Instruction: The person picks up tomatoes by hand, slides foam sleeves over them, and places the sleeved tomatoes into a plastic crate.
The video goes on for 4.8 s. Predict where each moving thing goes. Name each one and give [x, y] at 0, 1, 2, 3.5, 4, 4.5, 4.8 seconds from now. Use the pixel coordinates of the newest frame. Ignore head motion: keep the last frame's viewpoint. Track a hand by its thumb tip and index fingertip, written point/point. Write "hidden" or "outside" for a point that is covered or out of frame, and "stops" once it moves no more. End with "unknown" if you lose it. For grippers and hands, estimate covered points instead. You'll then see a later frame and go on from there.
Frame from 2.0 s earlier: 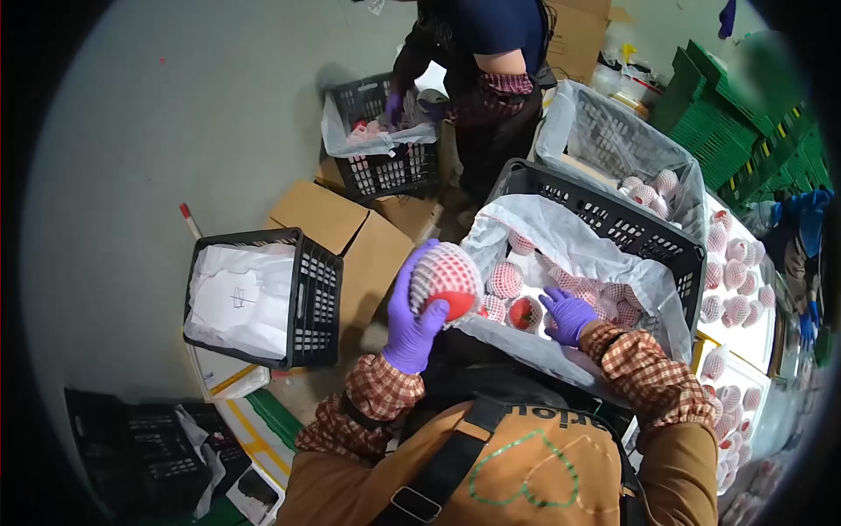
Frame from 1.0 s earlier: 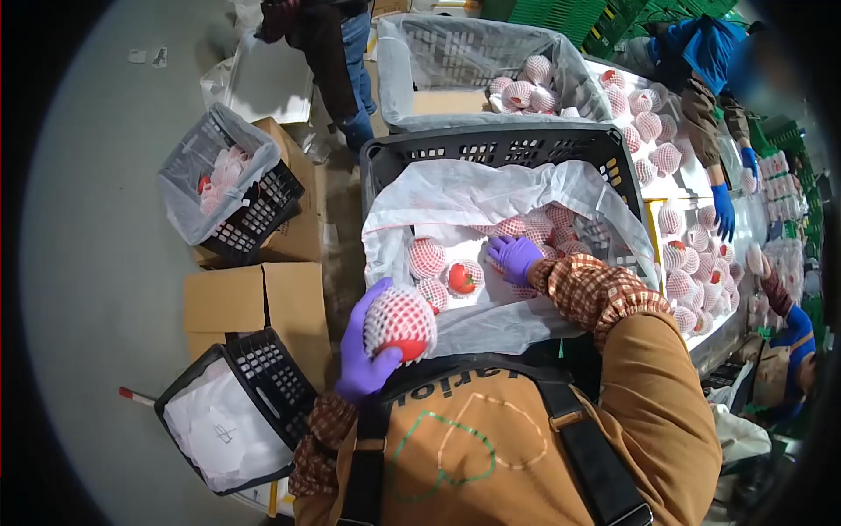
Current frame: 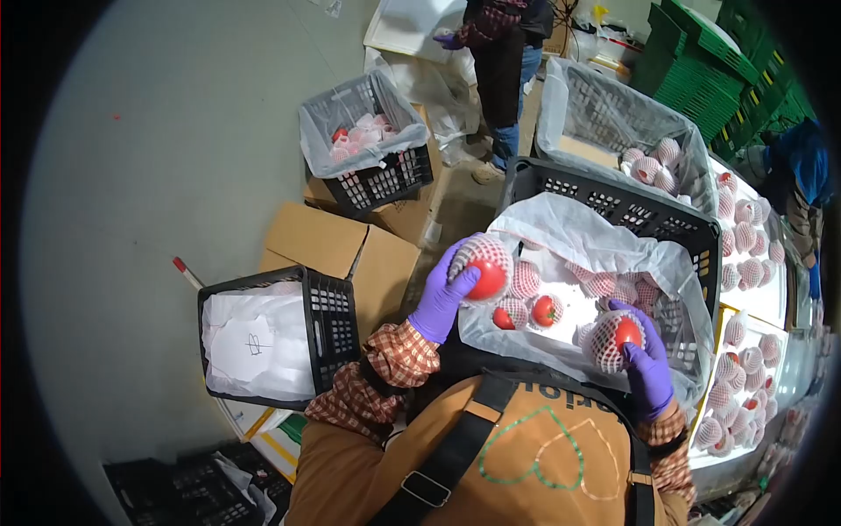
tomato in white foam net: [481, 268] [310, 318] hidden hidden hidden hidden hidden
tomato in white foam net: [616, 341] [582, 317] [540, 284] [517, 296] [567, 329] [550, 282] [493, 236]
white paper sheet with a written mark: [250, 345] [250, 345] [250, 345] [232, 208] [326, 105] [355, 129] [355, 129]
left hand: [478, 272]/[477, 243] [318, 318]/[292, 308] [440, 327]/[418, 265] [175, 240]/[175, 249] [283, 125]/[280, 124] [469, 249]/[488, 201] [498, 252]/[496, 226]
right hand: [629, 347]/[622, 308] [591, 316]/[590, 289] [570, 277]/[546, 265] [545, 287]/[525, 270] [596, 339]/[584, 312] [571, 297]/[567, 271] [507, 280]/[520, 244]

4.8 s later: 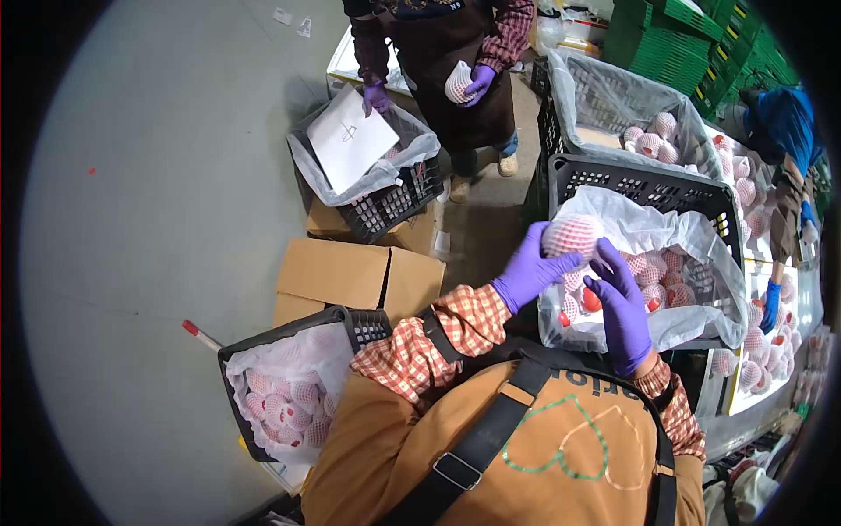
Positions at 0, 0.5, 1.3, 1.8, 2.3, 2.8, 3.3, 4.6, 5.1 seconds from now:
tomato in white foam net: [573, 242] [434, 180] hidden hidden hidden hidden hidden hidden hidden
red tomato with green stem: [591, 299] [591, 299] [591, 299] [595, 296] [652, 267] [687, 285] [668, 270] [722, 346] [756, 383]
white foam net sleeve: [591, 292] [591, 292] [591, 292] [594, 291] [648, 259] [682, 269] [690, 315] [699, 353] [756, 361]
left hand: [578, 257]/[561, 230] [432, 185]/[417, 174] [476, 134]/[474, 116] [595, 306]/[596, 280] [655, 293]/[649, 245] [682, 311]/[691, 241] [651, 233]/[676, 255] [691, 338]/[704, 334] [761, 365]/[774, 344]
right hand: [601, 284]/[600, 246] [639, 303]/[633, 278] [679, 302]/[673, 281] [719, 318]/[714, 300] [726, 311]/[728, 285] [706, 283]/[691, 262] [724, 316]/[712, 301] [749, 363]/[736, 337] [748, 386]/[759, 360]

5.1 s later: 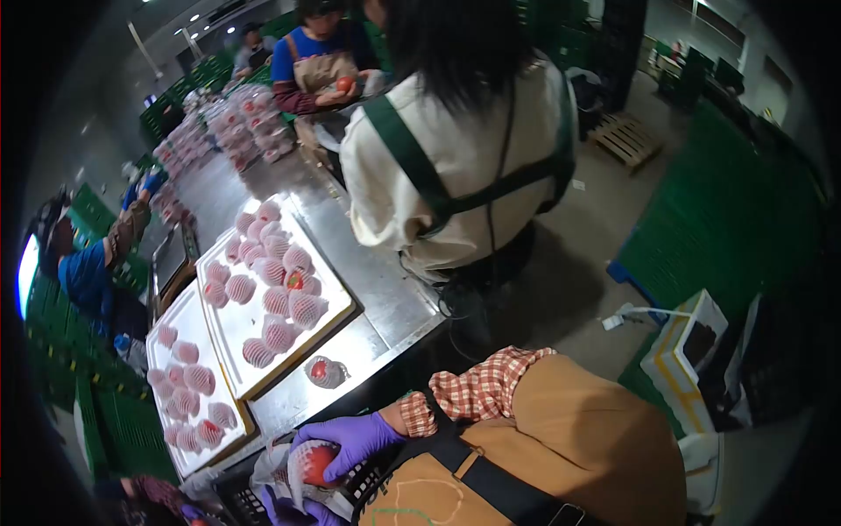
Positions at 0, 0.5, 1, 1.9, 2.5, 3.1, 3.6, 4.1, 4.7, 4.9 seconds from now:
red tomato with green stem: [317, 464] [301, 471] [211, 384] hidden hidden hidden hidden hidden hidden hidden
white foam net sleeve: [302, 469] [298, 475] [209, 390] hidden hidden hidden hidden hidden hidden hidden
left hand: [306, 497]/[273, 487] [329, 475]/[267, 466] outside outside outside outside outside outside outside outside
right hand: [332, 485]/[295, 457] [307, 479]/[286, 456] [200, 376]/[205, 384] [259, 458]/[251, 460] outside outside outside outside outside outside

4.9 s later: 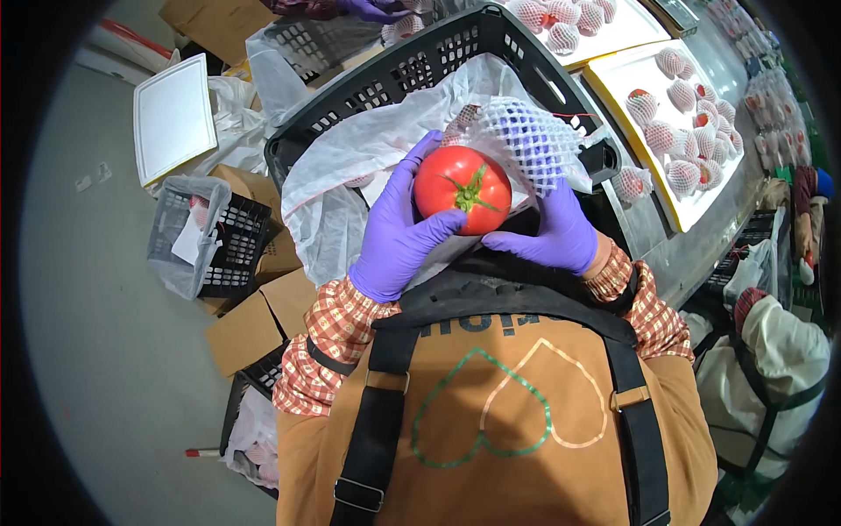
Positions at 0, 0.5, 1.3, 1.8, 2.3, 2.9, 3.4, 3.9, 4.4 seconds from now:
red tomato with green stem: [463, 192] [472, 188] [477, 194] [454, 205] [410, 240] [291, 242] [159, 265] [158, 237] hidden
white foam net sleeve: [528, 142] [512, 144] [514, 152] [482, 159] [371, 213] [275, 233] [158, 265] [157, 238] hidden
left hand: [470, 216]/[432, 139] [453, 186]/[446, 140] [486, 207]/[443, 129] [427, 199]/[397, 160] [353, 244]/[365, 189] [296, 273]/[240, 220] [161, 261]/[168, 262] [197, 237]/[191, 236] [424, 213]/[422, 195]
right hand: [490, 243]/[502, 146] [475, 244]/[482, 148] [470, 243]/[482, 156] [465, 250]/[458, 166] [444, 230]/[402, 202] [298, 242]/[301, 199] [351, 209]/[352, 181] [395, 231]/[382, 205] [487, 195]/[469, 170]

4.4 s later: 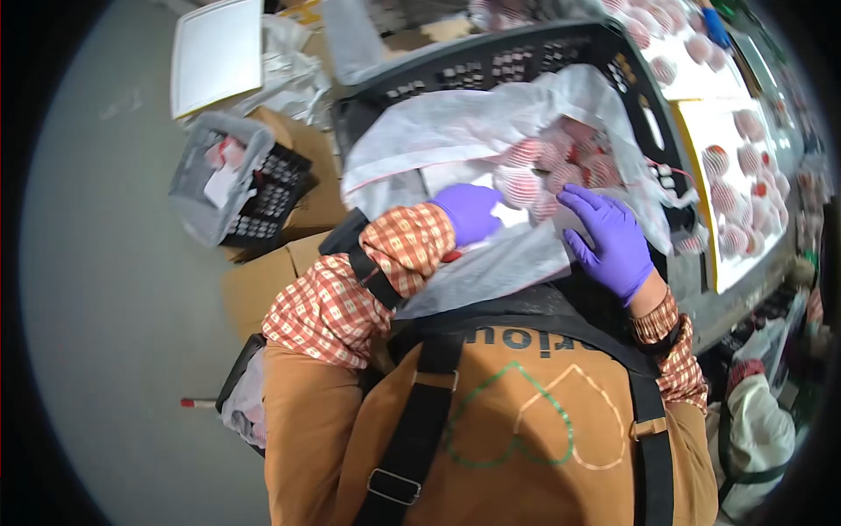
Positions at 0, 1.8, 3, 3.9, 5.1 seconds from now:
red tomato with green stem: hidden hidden hidden [537, 213] [500, 212]
white foam net sleeve: hidden hidden hidden [532, 210] [568, 233]
left hand: [498, 221]/[497, 199] [222, 200]/[208, 200] [480, 186]/[478, 167] [530, 251]/[521, 164] [485, 224]/[503, 185]
right hand: [576, 229]/[566, 198] [560, 238]/[548, 202] [612, 237]/[600, 212] [555, 214]/[540, 173] [617, 240]/[581, 197]

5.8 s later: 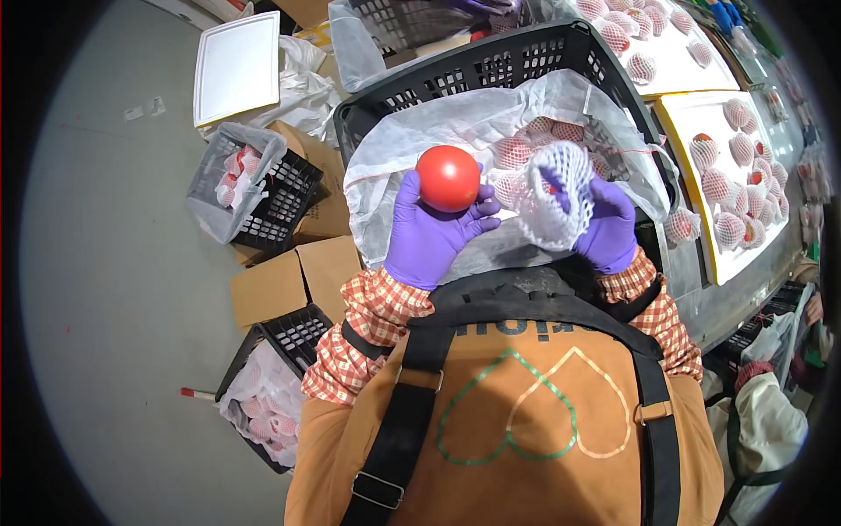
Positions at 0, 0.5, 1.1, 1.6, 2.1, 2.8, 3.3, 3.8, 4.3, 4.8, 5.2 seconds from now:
red tomato with green stem: [447, 179] [506, 186] [583, 180] [593, 177] [683, 94] hidden hidden hidden hidden hidden hidden
white foam net sleeve: [556, 196] [537, 146] [544, 193] [561, 148] [685, 96] hidden hidden hidden hidden hidden hidden
red tomato: hidden hidden hidden hidden hidden hidden [469, 153] [526, 149] [469, 178] [449, 175] [477, 185]
white foam net sleeve: hidden hidden hidden hidden hidden hidden hidden [532, 131] [473, 152] [526, 206] [540, 224]
left hand: [412, 170]/[471, 166] [467, 173]/[514, 181] [534, 187]/[550, 171] [552, 157]/[522, 91] [594, 204]/[621, 183] [485, 122]/[467, 120] [480, 160]/[468, 152] [532, 187]/[504, 107] [498, 202]/[443, 122] [399, 160]/[465, 134] [437, 159]/[487, 152]
right hand: [575, 203]/[558, 155] [513, 228]/[521, 148] [629, 171]/[574, 153] [608, 201]/[594, 139] [705, 104]/[681, 79] [656, 51]/[653, 46] [670, 105]/[644, 76] [538, 172]/[540, 123] [498, 186]/[484, 140] [586, 213]/[536, 180] [565, 191]/[520, 191]

